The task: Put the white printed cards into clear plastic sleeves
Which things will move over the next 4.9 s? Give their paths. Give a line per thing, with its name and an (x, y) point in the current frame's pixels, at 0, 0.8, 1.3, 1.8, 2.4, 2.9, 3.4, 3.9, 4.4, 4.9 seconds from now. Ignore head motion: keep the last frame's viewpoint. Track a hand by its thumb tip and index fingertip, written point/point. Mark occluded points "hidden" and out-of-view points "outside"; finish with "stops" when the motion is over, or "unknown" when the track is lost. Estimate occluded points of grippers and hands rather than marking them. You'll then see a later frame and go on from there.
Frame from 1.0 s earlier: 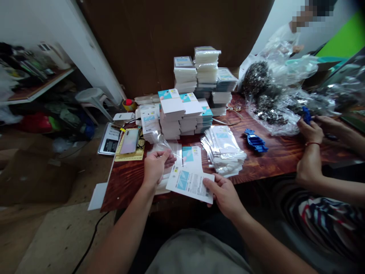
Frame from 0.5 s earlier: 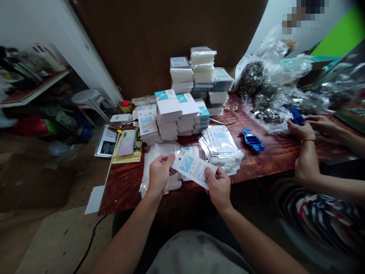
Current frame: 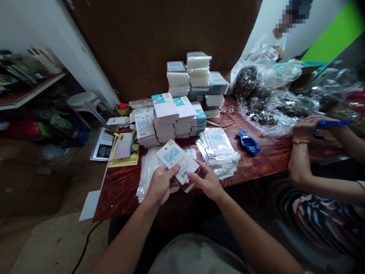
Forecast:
white printed card: (177, 161) (216, 145) (217, 143) (217, 143) (217, 143) (217, 143) (217, 143) (217, 143) (217, 143) hidden
clear plastic sleeve: (177, 161) (216, 145) (217, 143) (217, 143) (217, 143) (217, 143) (217, 143) (217, 143) (217, 143) hidden
white printed card: (191, 154) (191, 154) (188, 168) (205, 160) (187, 178) (178, 173) (169, 168) (170, 160) (170, 158) (215, 145)
clear plastic sleeve: hidden (162, 165) (157, 162) (155, 155) (154, 156) (159, 158) (173, 166) (170, 160) (171, 158) (215, 145)
left hand: (183, 166)/(182, 163) (159, 164)/(149, 161) (148, 154)/(151, 155) (151, 151)/(153, 155) (158, 152)/(158, 157) (164, 165)/(164, 166) (169, 166)/(170, 162) (166, 163)/(172, 163) (184, 176)/(182, 179) (159, 164)/(149, 163)
right hand: (188, 171)/(189, 163) (218, 145)/(221, 140) (197, 185)/(194, 186) (215, 168)/(216, 171) (203, 174)/(203, 177) unknown

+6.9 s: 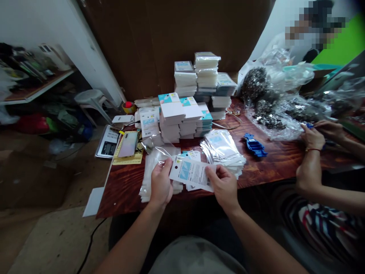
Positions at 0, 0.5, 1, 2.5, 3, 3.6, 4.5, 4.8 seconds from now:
white printed card: (192, 173) (184, 167) (179, 160) (223, 144) (223, 144) (223, 144) hidden hidden
clear plastic sleeve: (160, 151) (180, 166) (179, 160) (223, 144) (223, 144) (223, 144) hidden hidden
white printed card: hidden hidden hidden (204, 168) (200, 180) (184, 163) (224, 146) (224, 146)
clear plastic sleeve: hidden hidden hidden (169, 152) (169, 157) (182, 163) (224, 146) (224, 146)
left hand: (172, 159)/(170, 161) (182, 168)/(183, 164) (195, 174)/(196, 173) (175, 154)/(173, 155) (176, 158)/(175, 162) (187, 170)/(189, 167) (159, 168)/(152, 170) (154, 165)/(151, 173)
right hand: (208, 169)/(210, 175) (199, 166)/(200, 170) (196, 169)/(199, 172) (226, 164)/(221, 164) (213, 174)/(213, 177) (198, 162)/(199, 157) (206, 167)/(207, 160) (201, 191)/(197, 191)

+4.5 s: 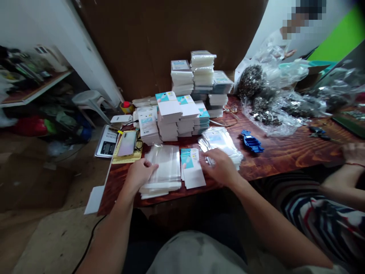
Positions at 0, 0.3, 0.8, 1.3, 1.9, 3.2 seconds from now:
white printed card: (193, 167) (192, 167) (201, 172) (177, 153) (191, 169) (185, 158)
clear plastic sleeve: (164, 164) (162, 163) (163, 157) (156, 155) (153, 146) (185, 158)
left hand: (157, 166)/(150, 169) (152, 163)/(150, 171) (167, 154)/(164, 158) (159, 155)/(157, 159) (162, 152)/(162, 155) (198, 170)/(198, 175)
right hand: (203, 163)/(203, 157) (198, 187)/(195, 187) (215, 171)/(213, 172) (189, 155)/(184, 155) (208, 162)/(207, 166) (202, 165)/(202, 160)

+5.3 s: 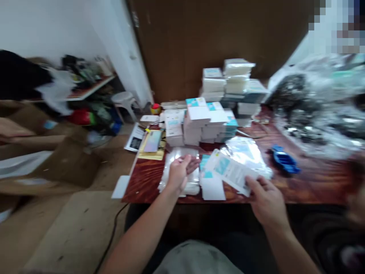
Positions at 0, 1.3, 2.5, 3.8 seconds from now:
white printed card: hidden (226, 172) (201, 164) (244, 157)
clear plastic sleeve: (184, 162) (199, 159) (201, 164) (244, 157)
left hand: (193, 155)/(192, 157) (203, 161)/(201, 162) (215, 178)/(216, 180) unknown

